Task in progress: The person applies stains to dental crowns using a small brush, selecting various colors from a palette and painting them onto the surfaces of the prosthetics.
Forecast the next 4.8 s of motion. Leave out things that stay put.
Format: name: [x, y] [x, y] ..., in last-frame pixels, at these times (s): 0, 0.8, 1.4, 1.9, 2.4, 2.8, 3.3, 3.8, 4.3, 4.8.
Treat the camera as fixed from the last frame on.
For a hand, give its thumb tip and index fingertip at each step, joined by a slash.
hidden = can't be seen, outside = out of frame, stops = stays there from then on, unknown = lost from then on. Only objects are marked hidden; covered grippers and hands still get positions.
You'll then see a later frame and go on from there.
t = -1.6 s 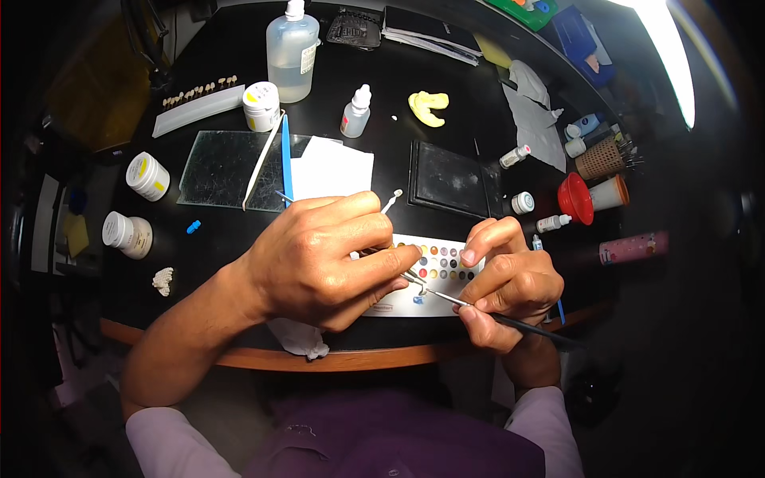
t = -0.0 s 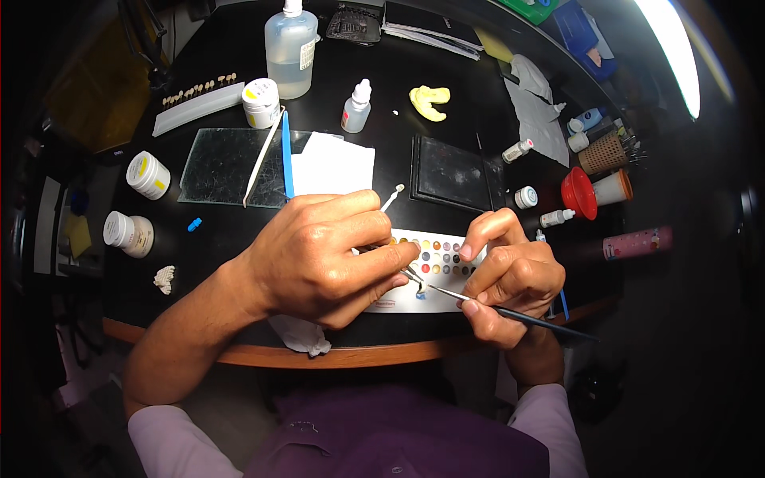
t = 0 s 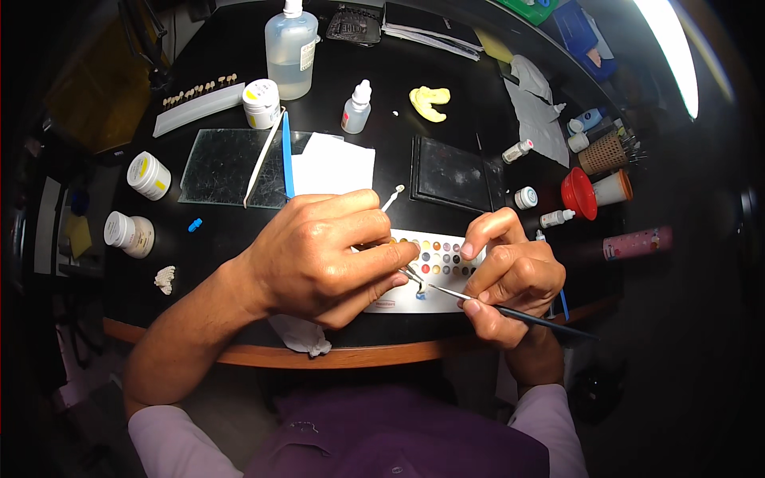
dark blue-handled paintbrush: [512, 313] [518, 293] [518, 295] [518, 300] [516, 316] stops
metal tweezers: [404, 270] [406, 283] stops
small white dental crown: [424, 286] [420, 303] [419, 306] [417, 308] [416, 302] stops
left hand: [379, 270]/[408, 246] [394, 283]/[400, 274] [394, 285]/[401, 276] [395, 286]/[402, 275] [391, 279]/[399, 271] stops

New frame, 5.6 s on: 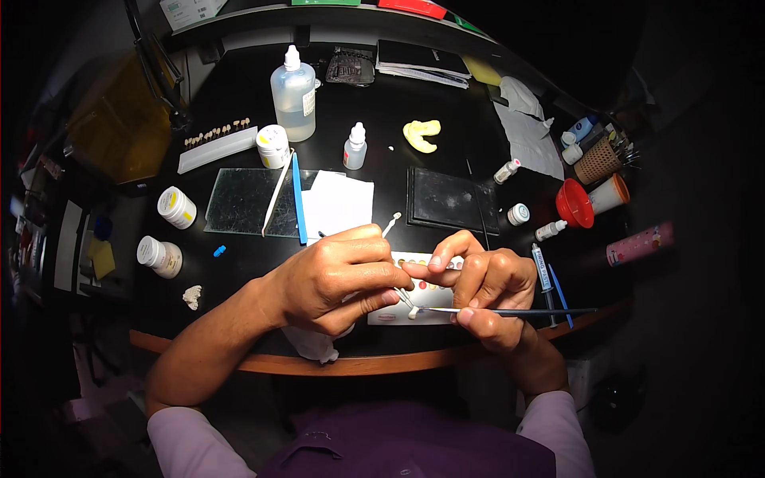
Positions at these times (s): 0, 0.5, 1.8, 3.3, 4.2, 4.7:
dark blue-handled paintbrush: [510, 312] [499, 305] [463, 314] [532, 326] [516, 337] [466, 326]
metal tweezers: [400, 294] [406, 280] [399, 258] [386, 237] [395, 249] [404, 260]
small white dental crown: [414, 312] [419, 283] [413, 254] [397, 233] [404, 242] [414, 254]
left hand: [394, 295]/[402, 286] [394, 272]/[409, 262] [381, 254]/[384, 253] [379, 236]/[374, 243] [383, 244]/[384, 251] [395, 260]/[411, 249]
right hand: [458, 306]/[479, 309] [460, 291]/[477, 292] [425, 279]/[451, 288] [492, 308]/[502, 320] [478, 305]/[494, 312] [430, 284]/[450, 288]

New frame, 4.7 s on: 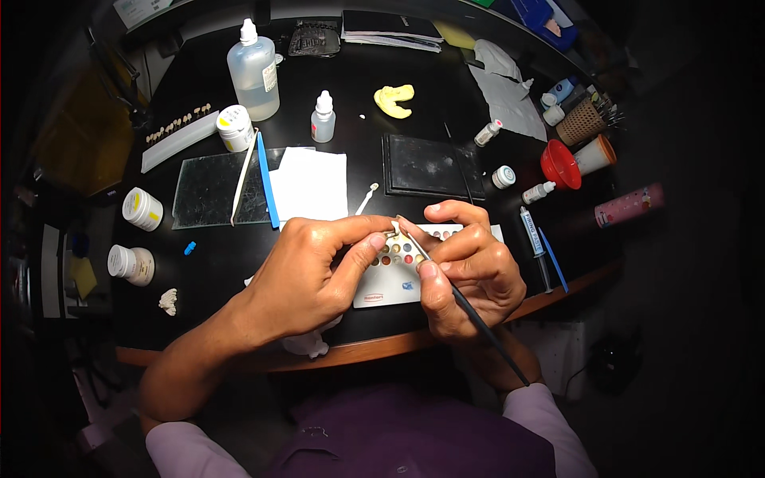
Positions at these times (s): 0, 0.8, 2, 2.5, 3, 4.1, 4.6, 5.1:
dark blue-handled paintbrush: [461, 301] [459, 304] [446, 308] [447, 311] [443, 306] [495, 300] [493, 310] [490, 310]
metal tweezers: [386, 234] [388, 235] [386, 233] [387, 233] [383, 229] [390, 247] [391, 250] [389, 257]
small white dental crown: [396, 227] [397, 227] [395, 223] [396, 223] [392, 219] [401, 244] [402, 253] [400, 262]
left hand: [375, 235]/[392, 221] [379, 238]/[394, 227] [372, 237]/[390, 233] [373, 236]/[382, 241] [374, 232]/[360, 273] [381, 246]/[393, 237] [383, 250]/[395, 242] [382, 257]/[397, 247]
right hand: [417, 258]/[439, 261] [414, 258]/[436, 265] [400, 259]/[426, 268] [400, 263]/[428, 274] [397, 255]/[420, 264] [443, 275]/[466, 278] [444, 282]/[465, 285] [436, 283]/[465, 287]

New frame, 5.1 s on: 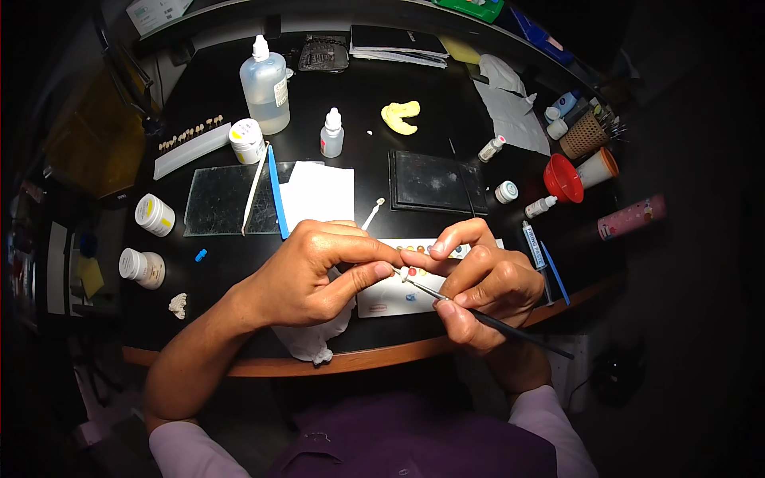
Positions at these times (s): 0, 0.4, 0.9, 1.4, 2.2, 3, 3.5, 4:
metal tweezers: [393, 269] [393, 270] [393, 273] [394, 279] [391, 281] stops
small white dental crown: [404, 274] [403, 275] [403, 279] [403, 287] [400, 293] [400, 297] stops
left hand: [386, 269]/[401, 260] [385, 269]/[404, 259] [386, 273]/[409, 259] [384, 278]/[406, 265] [382, 282]/[398, 269] [368, 282]/[393, 273] [385, 288]/[398, 278] [386, 288]/[396, 279]

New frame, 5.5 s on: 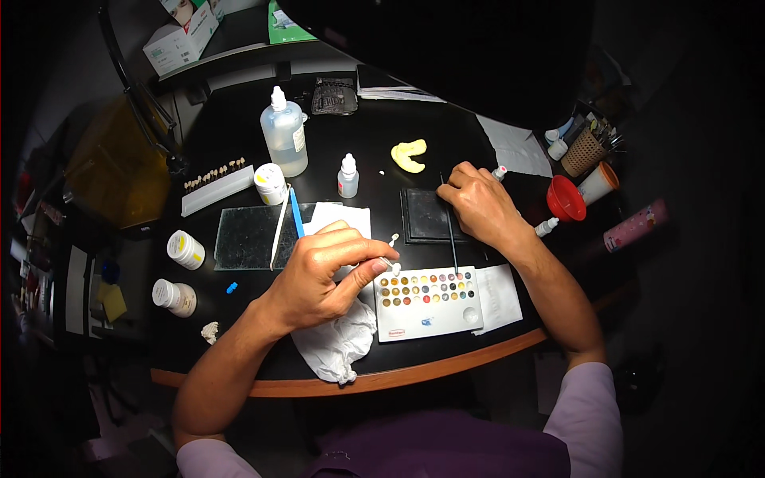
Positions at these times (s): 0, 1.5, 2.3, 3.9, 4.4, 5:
thin black detail brush: hidden [551, 206] [523, 268] [534, 290] [533, 304] [515, 287]
metal tweezers: [386, 263] [370, 261] [393, 294] hidden [379, 273] [364, 251]
small white dental crown: [396, 269] [383, 269] [400, 300] hidden [391, 282] [378, 261]
left hand: [383, 263]/[389, 253] [367, 263]/[370, 252] [377, 291]/[385, 274] unknown
right hand: [458, 196]/[447, 191] [521, 218]/[522, 208] [498, 271]/[499, 270] [507, 279]/[513, 286] [513, 282]/[521, 302] [510, 281]/[512, 278]

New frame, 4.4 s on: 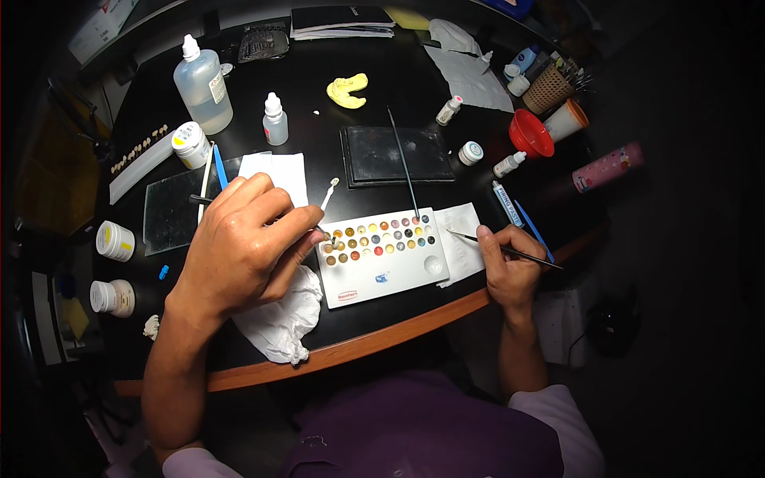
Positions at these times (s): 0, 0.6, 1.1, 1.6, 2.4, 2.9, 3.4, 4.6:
thin black detail brush: [506, 250] [492, 231] [430, 205] [423, 206] [398, 174] [400, 170] [401, 170] [395, 177]
metal tweezers: [318, 228] [295, 205] [279, 221] [283, 221] [286, 222] [285, 220] [285, 223] [285, 227]
small white dental crown: [333, 238] [313, 214] [318, 239] stops
left hand: [303, 233]/[311, 215] [281, 207]/[281, 191] [293, 240]/[289, 224] stops
right hand: [479, 225]/[490, 247] [477, 224]/[478, 221] [384, 220]/[381, 217] [375, 220]/[372, 220] [354, 208]/[364, 212] [354, 204]/[362, 209] [351, 203]/[360, 208] [349, 215]/[359, 217]

